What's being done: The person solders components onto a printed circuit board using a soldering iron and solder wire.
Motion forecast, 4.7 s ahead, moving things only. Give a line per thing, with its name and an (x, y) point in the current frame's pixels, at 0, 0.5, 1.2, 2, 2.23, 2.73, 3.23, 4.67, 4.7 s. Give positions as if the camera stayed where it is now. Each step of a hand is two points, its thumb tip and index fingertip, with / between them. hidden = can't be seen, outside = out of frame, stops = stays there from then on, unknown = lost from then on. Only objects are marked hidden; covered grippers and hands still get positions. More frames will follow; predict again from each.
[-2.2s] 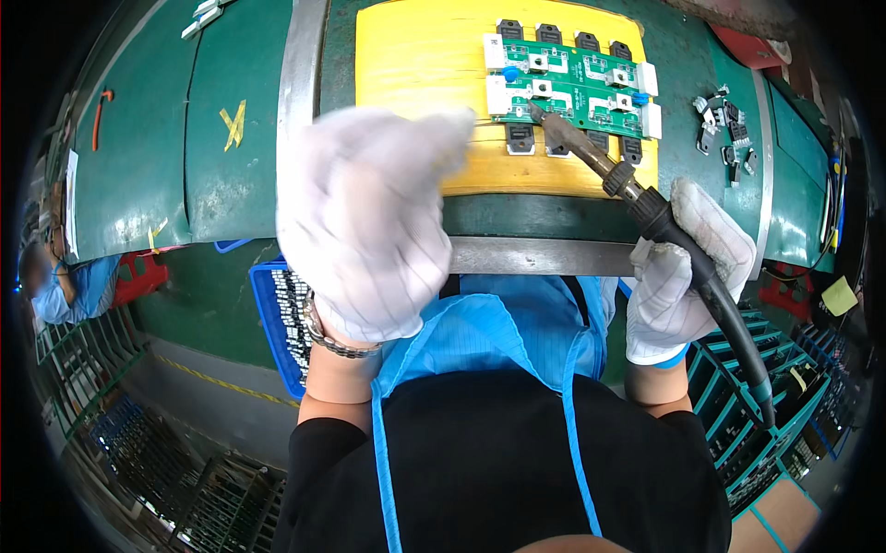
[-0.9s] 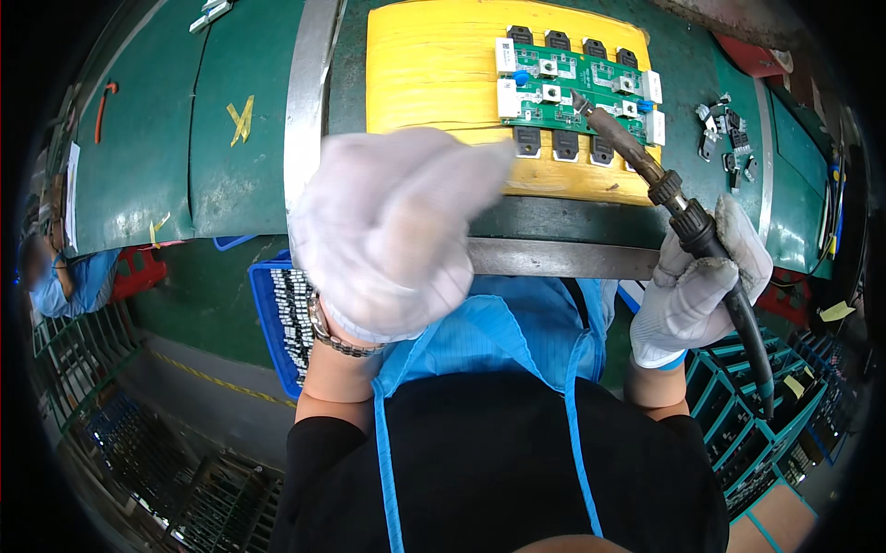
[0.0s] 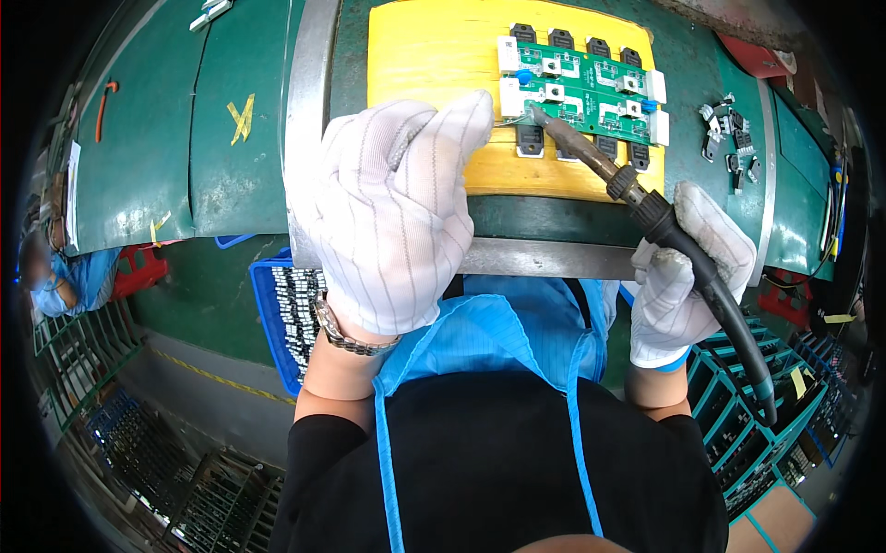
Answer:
soldering iron: (655, 216) (649, 214) (688, 217) (697, 200) (702, 244) (657, 221) (733, 204) (707, 186) (705, 183)
solder wire: (501, 124) (503, 128) (378, 128) (256, 31) (256, 31) (256, 31) (256, 31) (234, 30) (231, 25)
yellow pad: (501, 100) (501, 100) (501, 100) (525, 94) (518, 80) (512, 81) (521, 80) (520, 133) (515, 125)
green circuit board with black transistors: (583, 91) (583, 91) (583, 91) (584, 81) (570, 68) (577, 70) (577, 70) (500, 62) (493, 58)
left hand: (440, 135)/(479, 108) (467, 156)/(492, 152) (407, 104)/(372, 44) (370, 7)/outside (372, 5)/outside (371, 14)/outside (377, 3)/outside (336, 30)/(365, 15) (319, 44)/(348, 28)
right hand: (629, 267)/(651, 198) (622, 271)/(651, 194) (704, 262)/(689, 217) (640, 195)/(674, 161) (681, 269)/(696, 208) (668, 217)/(667, 168) (686, 224)/(713, 188) (632, 231)/(668, 203) (648, 209)/(677, 179)

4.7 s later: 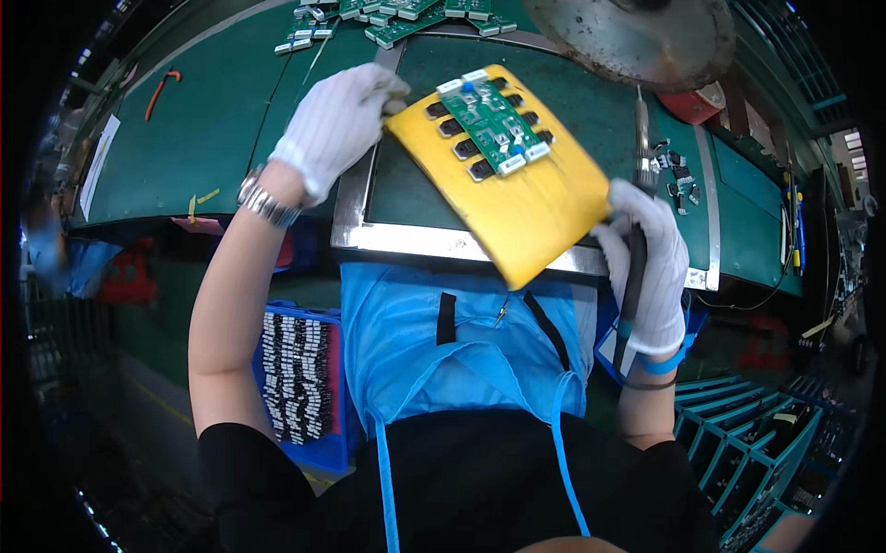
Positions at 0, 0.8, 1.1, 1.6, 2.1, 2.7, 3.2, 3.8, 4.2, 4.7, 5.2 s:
soldering iron: (642, 194) (606, 193) (581, 228) (628, 178) (610, 175) (637, 175) (580, 210) (561, 214) (558, 212) (576, 215) (560, 212)
solder wire: (317, 58) (385, 119) (388, 133) (457, 183) (407, 109) (410, 151) (413, 183) (416, 184) (426, 178) (431, 177) (433, 171)
yellow pad: (504, 171) (513, 151) (514, 153) (518, 156) (509, 157) (517, 158) stops
green circuit board with black transistors: (491, 123) (497, 134) stops
left hand: (375, 94)/(393, 89) (431, 252)/(473, 219) (464, 245)/(476, 213) (435, 200)/(432, 184) (456, 230)/(461, 219) (398, 201)/(392, 177) (371, 217)/(376, 204) (382, 230)/(393, 199) (399, 226)/(412, 193) (401, 225)/(416, 189) (419, 205)/(423, 173)
right hand: (605, 228)/(618, 189) (571, 223)/(585, 198) (542, 271)/(536, 257) (593, 212)/(609, 183) (579, 211)/(586, 184) (637, 219)/(646, 171) (585, 217)/(600, 186) (550, 234)/(564, 202) (546, 237)/(570, 200) (570, 229)/(599, 199) (557, 232)/(577, 200)

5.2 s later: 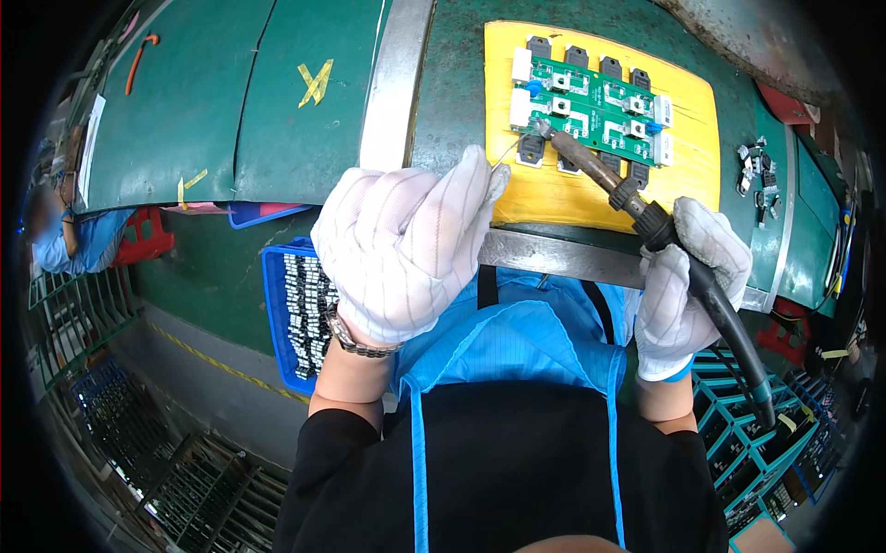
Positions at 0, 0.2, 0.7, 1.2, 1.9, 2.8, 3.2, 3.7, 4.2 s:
soldering iron: (655, 225) (673, 231) (661, 229) (697, 236) (674, 232) stops
solder wire: (503, 155) (488, 156) (509, 154) (479, 146) (536, 146) (539, 151) (539, 150) (555, 140) (539, 134)
left hand: (474, 185)/(487, 155) (451, 181)/(475, 157) (468, 182)/(495, 156) (428, 187)/(435, 148) (485, 171)/(516, 137) (479, 171)/(518, 139) (487, 169)/(522, 137) (480, 178)/(533, 129) (485, 163)/(520, 130)
right hand: (646, 249)/(677, 215) (647, 251)/(673, 222) (647, 248)/(686, 224) (696, 251)/(723, 225) (663, 248)/(697, 227) (666, 255)/(702, 230) stops

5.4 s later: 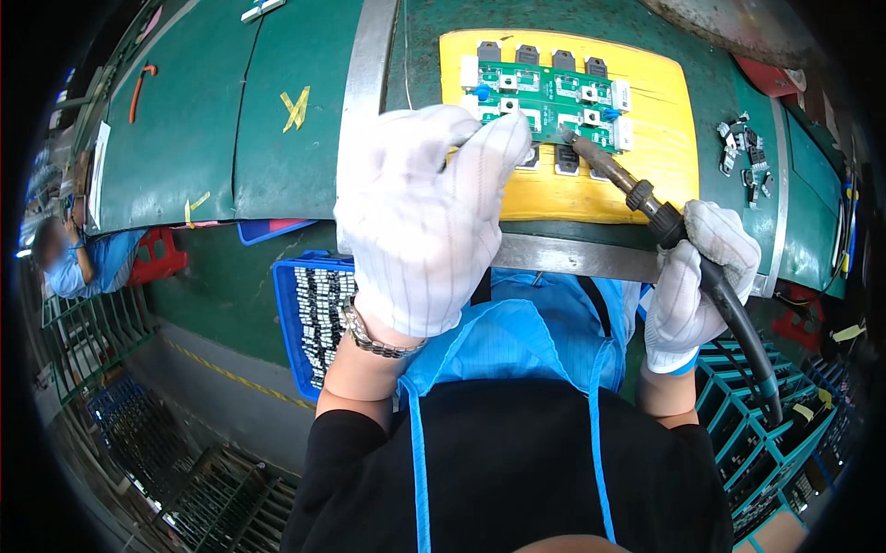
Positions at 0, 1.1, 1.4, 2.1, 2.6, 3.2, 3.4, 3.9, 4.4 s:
soldering iron: (666, 225) (669, 231) (680, 236) (673, 232) (689, 242) (683, 242) (683, 243) (703, 254) (685, 250)
solder wire: (539, 140) (543, 135) (546, 136) (543, 131) (574, 141) (578, 143) (580, 143) (581, 137) (467, 87)
left hand: (485, 155)/(518, 125) (494, 155)/(524, 122) (488, 155)/(514, 124) (498, 141)/(521, 114) (521, 151)/(549, 129) (520, 161)/(556, 128) (524, 158)/(556, 124) (528, 154)/(560, 129) (551, 155)/(573, 130)
right hand: (662, 242)/(693, 221) (659, 246)/(686, 232) (673, 255)/(706, 240) (669, 246)/(697, 232) (681, 257)/(714, 249) (679, 269)/(706, 250) (670, 266)/(703, 241) (690, 268)/(715, 256) (674, 271)/(704, 249)

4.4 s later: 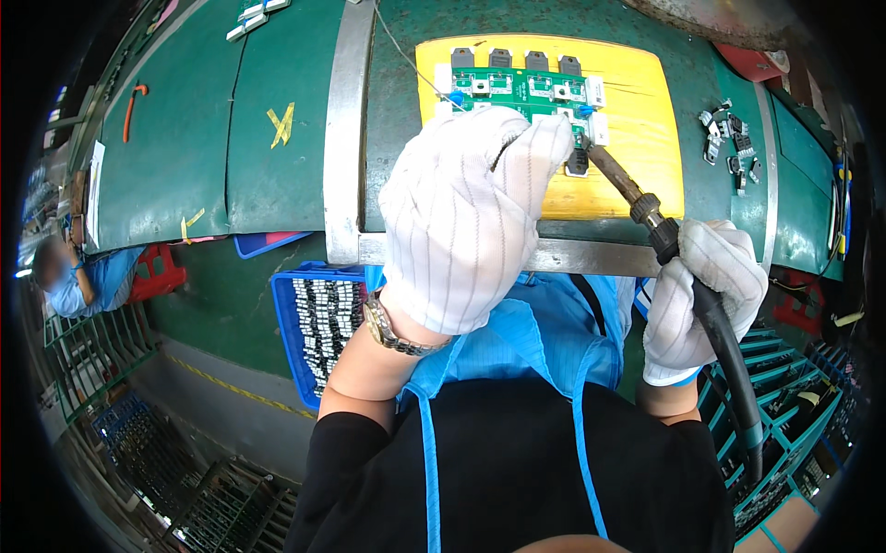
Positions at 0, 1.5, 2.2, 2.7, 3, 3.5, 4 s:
soldering iron: (669, 241) (648, 259) (672, 241) (686, 262) (673, 259) (701, 252) (819, 163)
solder wire: (443, 94) (460, 94) (423, 96) (417, 102) (356, 133) (327, 106) (303, 95)
left hand: (530, 156)/(549, 129) (536, 170)/(569, 156) (507, 177)/(531, 154) (488, 191)/(517, 167) (401, 185)/(428, 160) (363, 137)/(371, 120) (406, 135)/(384, 57)
right hand: (659, 263)/(688, 238) (633, 253)/(642, 235) (665, 262)/(691, 233) (671, 272)/(700, 254) (670, 278)/(690, 254) (698, 262)/(726, 252) (794, 131)/(808, 117)

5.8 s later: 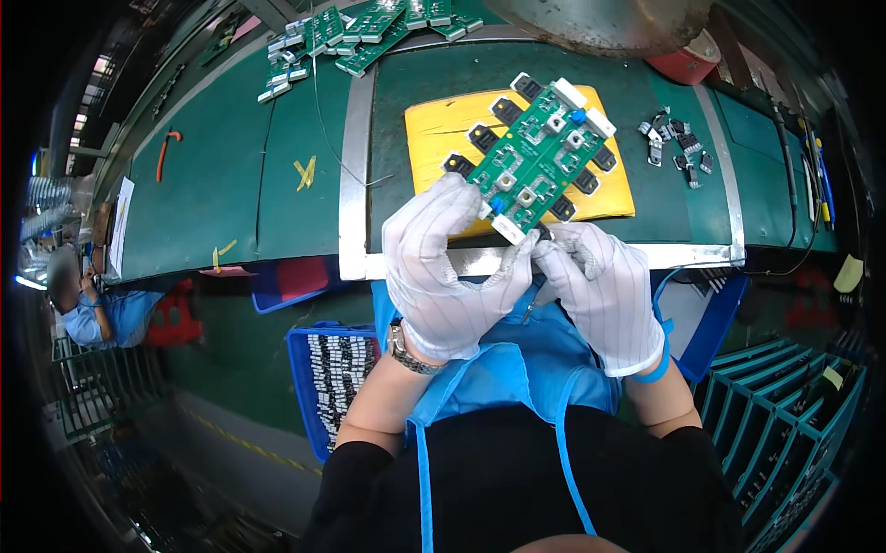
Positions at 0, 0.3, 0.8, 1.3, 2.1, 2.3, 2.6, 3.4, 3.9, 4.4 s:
yellow pad: (516, 156) (516, 156) (516, 156) (516, 156) (516, 156) (516, 156) (507, 163) (549, 19) (546, 31) (546, 31)
green circuit board with black transistors: (540, 159) (530, 149) (198, 183) stops
green circuit board without transistors: hidden hidden hidden hidden outside outside (351, 127) (383, 156) (447, 172) (534, 208)
left hand: (521, 241)/(467, 191) (513, 238)/(466, 196) (195, 201)/(171, 213) (295, 84)/(273, 56) (280, 3)/outside (251, 17)/(242, 1) (309, 132)/(306, 110) (258, 152)/(218, 120) (460, 226)/(455, 167) (637, 140)/(627, 114)
right hand: (542, 281)/(532, 243) (540, 269)/(527, 234) (642, 179)/(628, 174) (633, 179)/(622, 175) (621, 184)/(611, 170) (604, 188)/(630, 137) (544, 196)/(575, 65) outside (679, 112)/(682, 94) (653, 181)/(672, 145)

